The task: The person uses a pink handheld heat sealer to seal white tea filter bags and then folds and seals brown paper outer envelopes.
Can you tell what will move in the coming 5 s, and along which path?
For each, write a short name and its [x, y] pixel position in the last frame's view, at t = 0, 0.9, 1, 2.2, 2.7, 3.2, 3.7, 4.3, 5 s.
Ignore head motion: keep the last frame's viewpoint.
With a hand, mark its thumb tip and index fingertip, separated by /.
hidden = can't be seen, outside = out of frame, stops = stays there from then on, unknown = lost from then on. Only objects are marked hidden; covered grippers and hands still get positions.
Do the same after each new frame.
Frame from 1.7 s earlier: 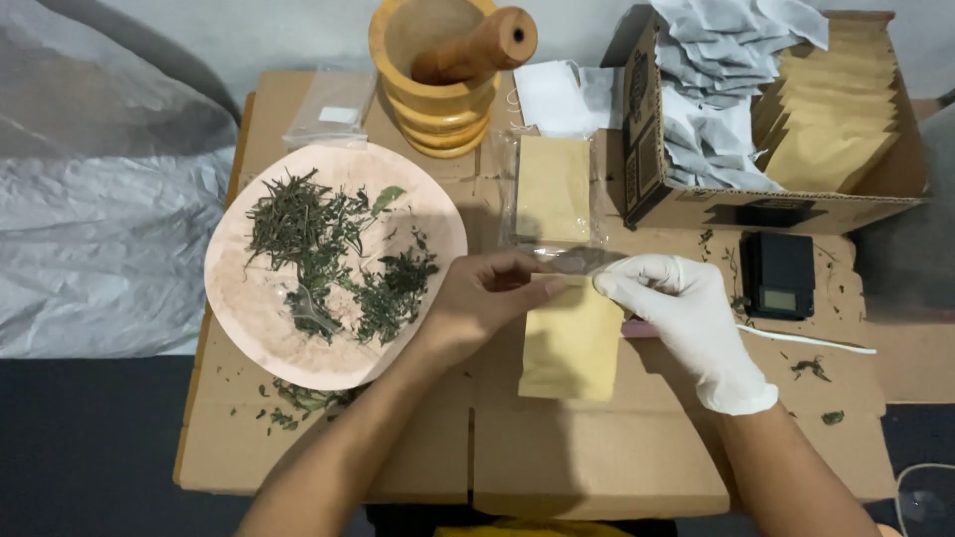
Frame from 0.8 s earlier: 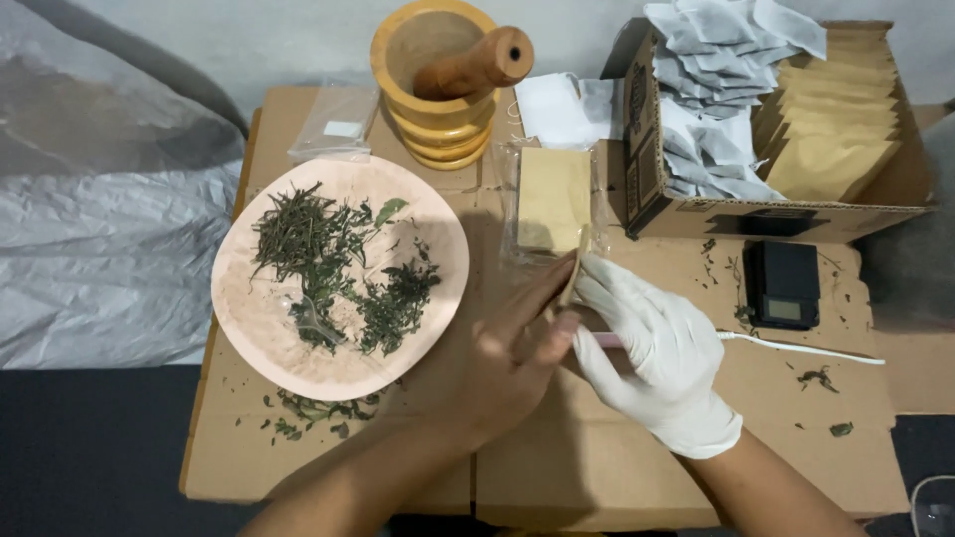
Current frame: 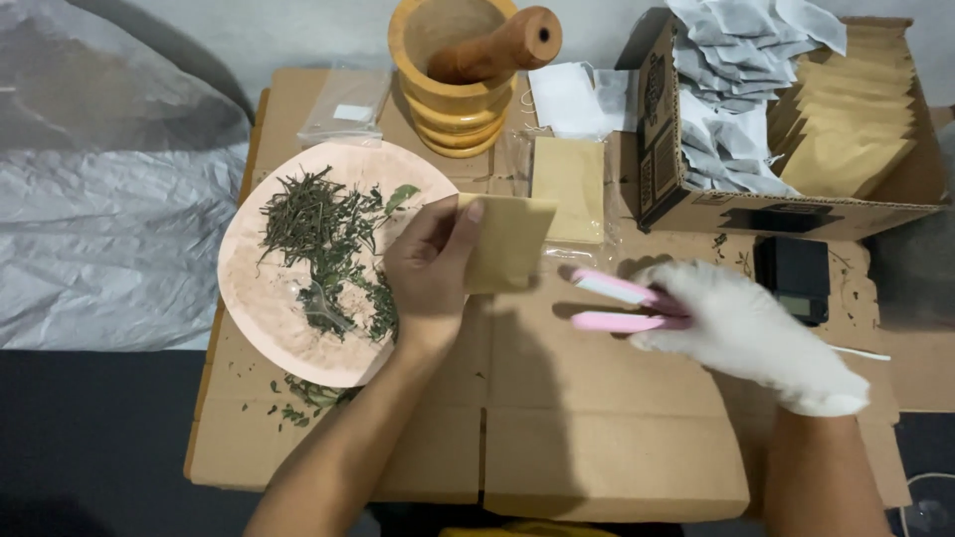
brown paper envelope: [504, 243] [570, 296] [566, 297] [604, 300] [603, 301] [602, 301] [575, 307] [571, 298] [544, 268]
pink handheld heat sealer: [630, 304] [633, 280] [630, 277] [654, 284] [647, 287] [642, 289] [645, 285] [651, 271] [653, 265]
left hand: [472, 211]/[477, 208] [556, 259]/[554, 248] [554, 262]/[550, 250] [551, 295]/[554, 286] [551, 295]/[553, 288] [552, 295]/[556, 285] [555, 294]/[554, 280] [550, 277]/[549, 265] [503, 242]/[503, 231]
right hand: [640, 345]/[642, 294] [611, 318]/[622, 279] [609, 316]/[623, 282] [617, 321]/[651, 273] [610, 320]/[647, 279] [613, 321]/[643, 284] [610, 312]/[646, 295] [639, 300]/[632, 298] [650, 287]/[652, 274]

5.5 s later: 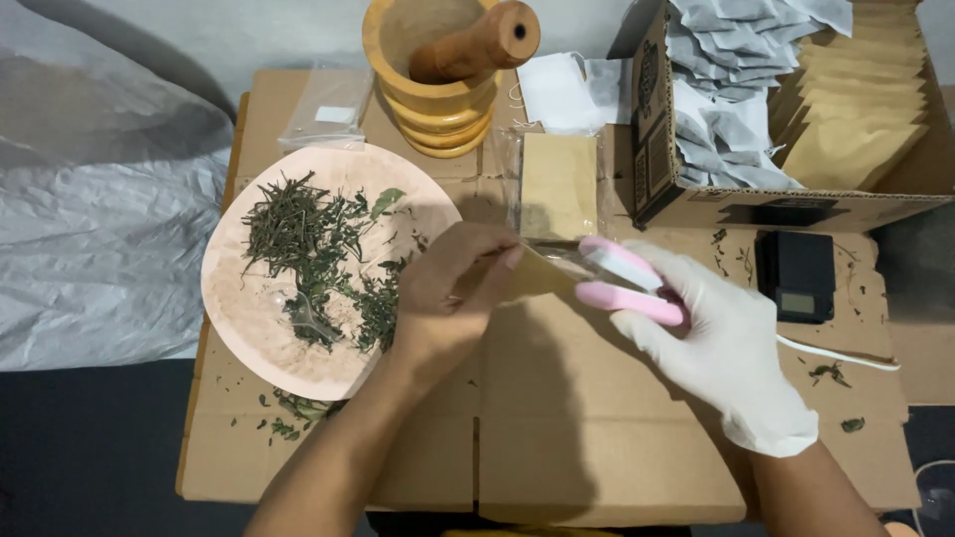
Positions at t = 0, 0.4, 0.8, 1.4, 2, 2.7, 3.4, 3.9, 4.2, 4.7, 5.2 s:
brown paper envelope: [537, 273] [547, 288] [563, 225] [534, 242] [537, 240] [520, 255] [562, 295] [553, 289] [562, 301] [581, 299] [587, 302]
pink handheld heat sealer: [630, 283] [594, 308] [634, 273] [612, 285] [639, 251] [610, 284] [607, 301] [620, 301] [618, 301] [618, 302] [613, 307]
left hand: [513, 257]/[519, 244] [557, 278]/[557, 272] [593, 328]/[586, 305] [575, 313]/[584, 338] [573, 314]/[582, 338] [584, 299]/[593, 326] [571, 298]/[572, 282] [561, 288]/[557, 276] [553, 298]/[553, 279] [559, 312]/[548, 263] [561, 311]/[531, 260]
right hand: [599, 307]/[603, 247] [587, 322]/[578, 291] [616, 260]/[665, 342] [617, 290]/[598, 295] [648, 261]/[641, 292] [625, 277]/[610, 271] [603, 311]/[615, 276] [628, 322]/[639, 282] [598, 319]/[628, 269] [595, 317]/[619, 272] [599, 319]/[623, 286]

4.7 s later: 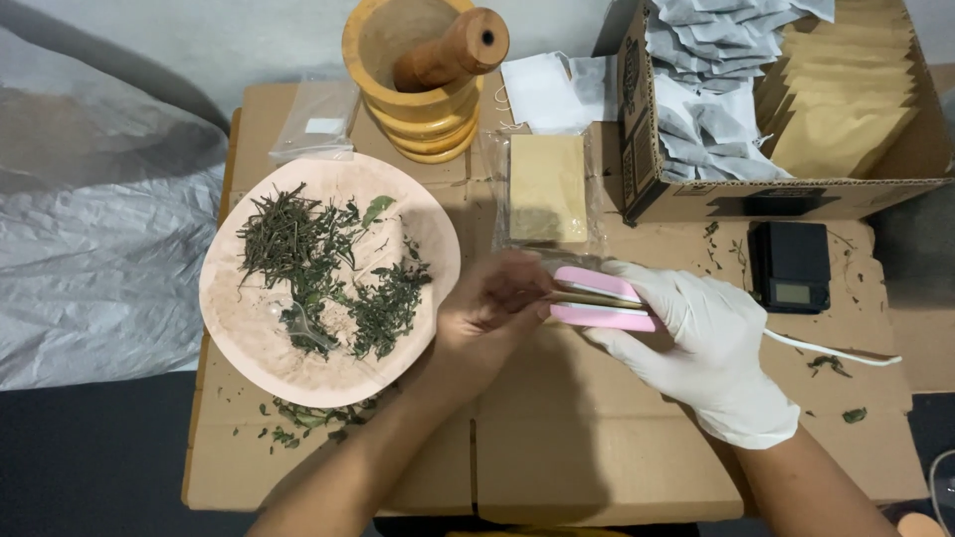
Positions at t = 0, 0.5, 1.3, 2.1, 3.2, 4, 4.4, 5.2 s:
brown paper envelope: [567, 298] [573, 301] [567, 306] [561, 306] [516, 296] [513, 262] [518, 254] [519, 239]
pink handheld heat sealer: [604, 300] [600, 306] [598, 312] [622, 311] [585, 306] [595, 290] [608, 280] [636, 250]
left hand: [546, 312]/[533, 264] [548, 311]/[516, 261] [552, 312]/[544, 281] [542, 314]/[545, 310] [520, 283]/[513, 272] [581, 310]/[574, 330] [572, 321]/[565, 346] [560, 315]/[557, 335]
right hand: [583, 316]/[604, 270] [586, 318]/[608, 284] [585, 323]/[616, 291] [612, 322]/[609, 293] [576, 329]/[569, 293] [569, 307]/[575, 285] [585, 289]/[595, 267] [638, 266]/[642, 246]

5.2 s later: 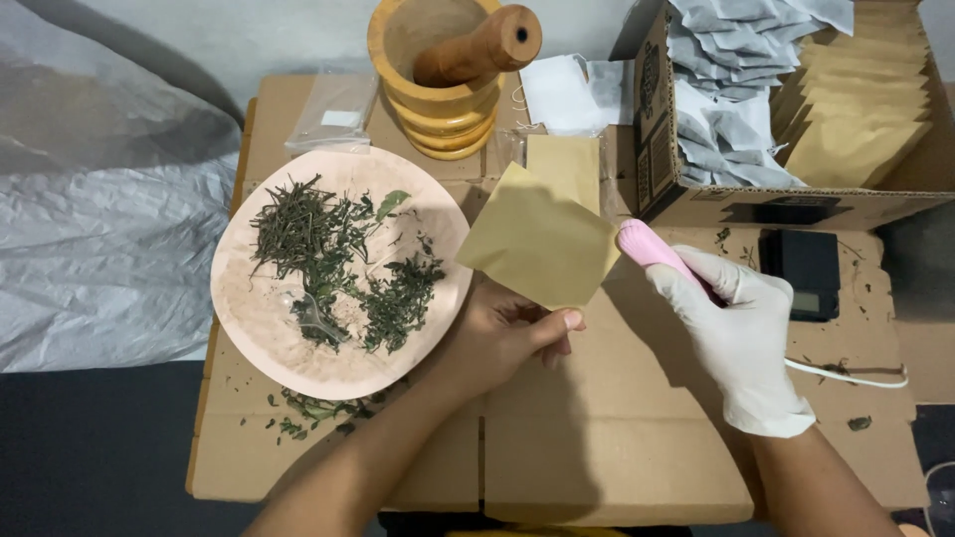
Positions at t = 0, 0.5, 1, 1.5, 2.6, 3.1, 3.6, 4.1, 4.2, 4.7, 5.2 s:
brown paper envelope: [539, 239] [538, 234] [522, 237] [534, 245] [518, 251] [546, 267] [563, 288] [563, 293] [565, 291] [581, 300] [579, 304]
pink handheld heat sealer: [654, 254] [662, 256] [631, 279] [611, 298] [650, 244] [629, 256] [614, 299] [618, 295] [619, 296] [607, 307] [613, 311]
left hand: [577, 315]/[573, 335] [575, 315]/[568, 337] [570, 303]/[563, 326] [574, 306]/[568, 328] [579, 296]/[577, 323] [606, 325]/[593, 367] [568, 288]/[573, 257] [558, 285]/[557, 273] [551, 281]/[549, 270] [568, 300]/[572, 291] [571, 303]/[575, 293]
right hand: [655, 269]/[659, 249] [650, 261]/[652, 230] [620, 296]/[619, 290] [584, 318]/[587, 285] [656, 252]/[619, 275] [621, 257]/[612, 311] [604, 316]/[614, 281] [597, 322]/[611, 261] [593, 325]/[609, 254] [604, 333]/[613, 286] [605, 331]/[616, 289]

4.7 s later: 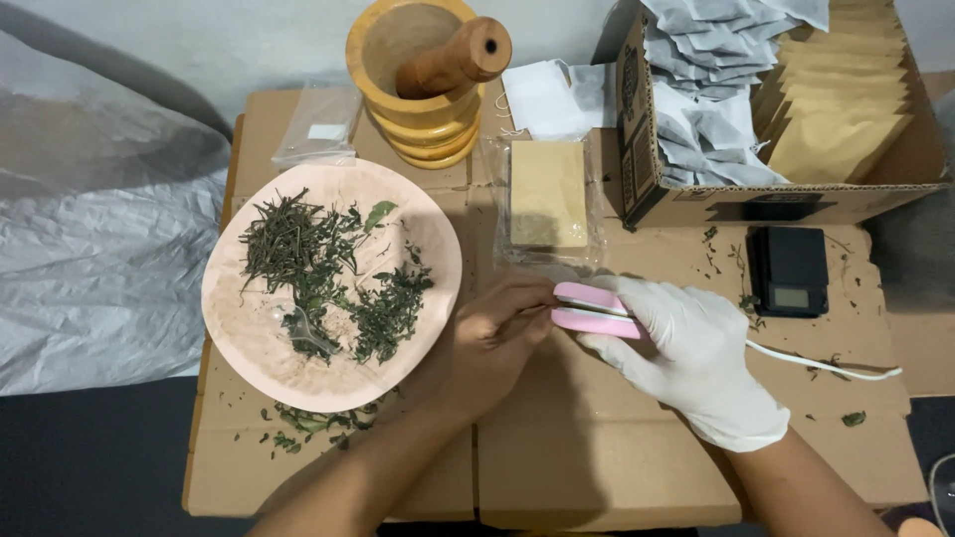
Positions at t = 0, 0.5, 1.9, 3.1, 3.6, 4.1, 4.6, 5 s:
brown paper envelope: [567, 304] [565, 309] [564, 323] [539, 297] [527, 288] [524, 283] [482, 263] [527, 286]
pink handheld heat sealer: [595, 310] [600, 315] [606, 325] [605, 306] [615, 298] [620, 297] [663, 279] [629, 298]
left hand: [555, 305]/[558, 296] [556, 308]/[560, 298] [554, 315]/[562, 314] [503, 290]/[503, 288] [498, 271]/[492, 269] [492, 262]/[488, 254] [432, 240]/[434, 228] [491, 262]/[491, 259]
right hand: [594, 337]/[601, 289] [594, 334]/[603, 292] [609, 350]/[617, 303] [580, 322]/[597, 285] [590, 316]/[604, 282] [600, 318]/[613, 285] [648, 288]/[641, 265] [602, 330]/[614, 284]

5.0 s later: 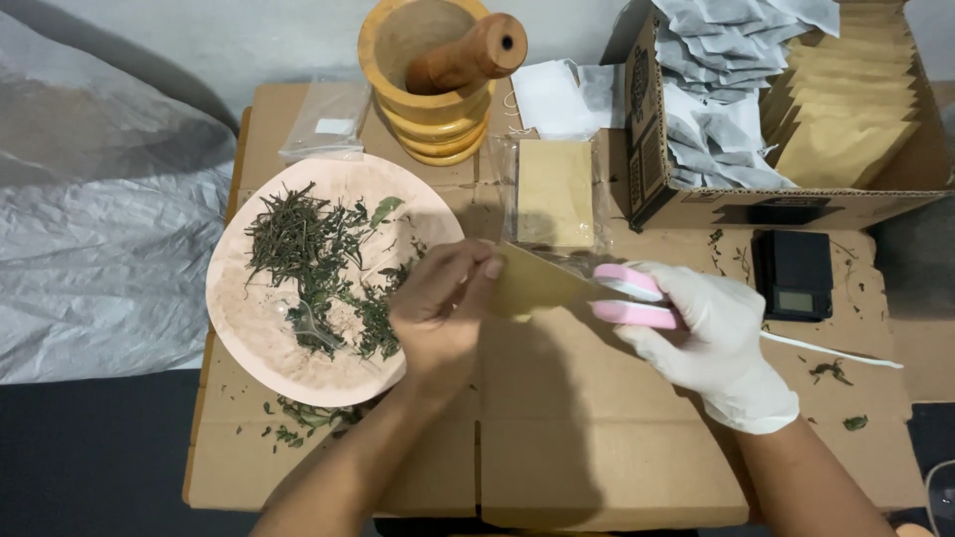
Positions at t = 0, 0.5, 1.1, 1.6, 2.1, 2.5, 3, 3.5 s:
brown paper envelope: [534, 283] [541, 280] [543, 280] [552, 291] [548, 294] [552, 292] [554, 313] [557, 316]
pink handheld heat sealer: [636, 297] [626, 298] [629, 292] [620, 292] [608, 298] [613, 290] [606, 304] [603, 301]
left hand: [498, 259]/[499, 256] [555, 287]/[538, 249] [545, 293]/[529, 252] [576, 304]/[559, 266] [550, 312]/[542, 271] [569, 311]/[562, 271] [590, 317]/[580, 290] [583, 322]/[577, 297]
right hand: [608, 328]/[620, 283] [601, 311]/[618, 286] [627, 303]/[628, 295] [607, 307]/[618, 285] [607, 301]/[603, 327] [590, 314]/[606, 280] [591, 313]/[598, 307] [594, 307]/[591, 309]

